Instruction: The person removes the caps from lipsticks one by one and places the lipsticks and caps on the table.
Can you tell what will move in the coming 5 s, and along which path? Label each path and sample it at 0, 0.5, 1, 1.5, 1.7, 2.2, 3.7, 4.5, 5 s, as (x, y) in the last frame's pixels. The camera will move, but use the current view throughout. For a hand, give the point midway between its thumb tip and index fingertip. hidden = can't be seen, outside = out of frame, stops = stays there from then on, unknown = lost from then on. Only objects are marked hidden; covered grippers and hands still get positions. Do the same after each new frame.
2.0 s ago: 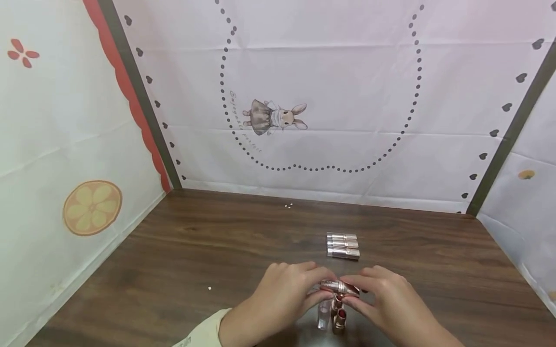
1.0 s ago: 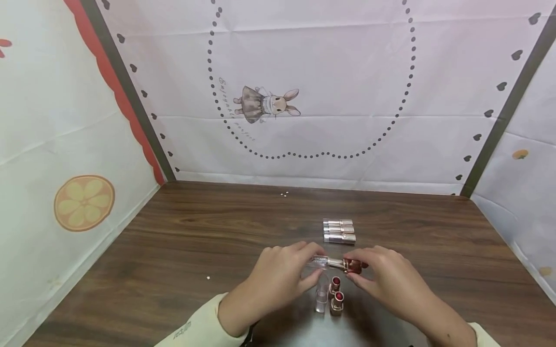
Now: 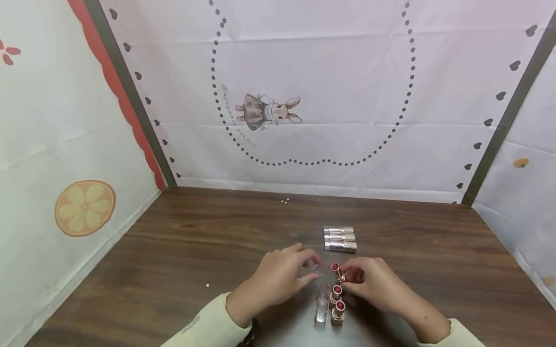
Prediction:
clear lipstick cap: (314, 268) (321, 273) (323, 276) stops
rose-gold lipstick tube: (346, 247) (346, 247) (346, 247) (346, 247) (346, 247) (346, 247) (344, 249) (347, 256) (343, 260)
clear lipstick cap: (332, 246) (332, 246) (332, 246) (332, 246) (332, 246) (332, 246) (332, 247) (332, 254) (326, 257)
left hand: (307, 269) (308, 272) (310, 276) (310, 277) (310, 278) (310, 279) (308, 281) (305, 279) (292, 250)
right hand: (327, 277) (326, 283) (326, 283) (325, 285) (326, 286) (334, 264) (336, 249) (335, 256) (331, 261)

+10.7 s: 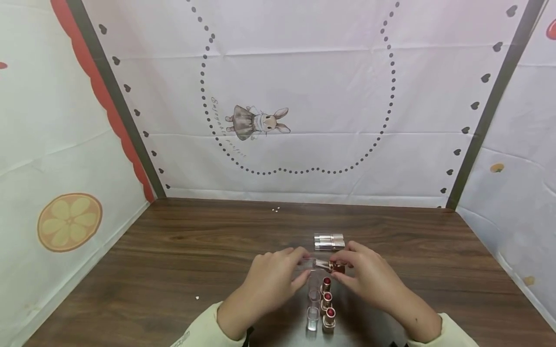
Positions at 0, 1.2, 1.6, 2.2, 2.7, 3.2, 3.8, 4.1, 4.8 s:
clear lipstick cap: (307, 263) (305, 265) (300, 266) (311, 271) stops
left hand: (298, 263) (296, 264) (294, 265) (300, 272) stops
right hand: (319, 267) (320, 277) (319, 281) (321, 283) (318, 281) (319, 283) (324, 273) (327, 251) (324, 247)

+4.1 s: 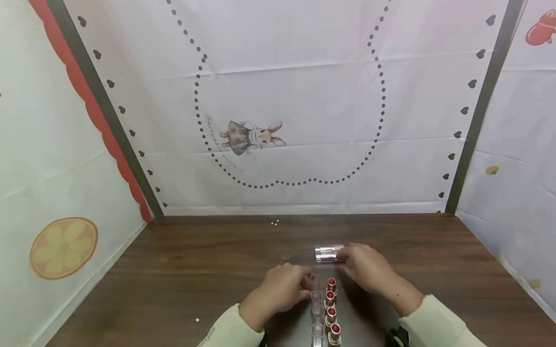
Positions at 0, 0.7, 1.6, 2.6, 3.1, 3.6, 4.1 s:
rose-gold lipstick with clear cap: (330, 257) (331, 258) (333, 263) (322, 275) stops
left hand: (302, 288) (303, 287) (296, 278) (308, 274) (307, 277) stops
right hand: (328, 262) (325, 258) (327, 262) (314, 277) stops

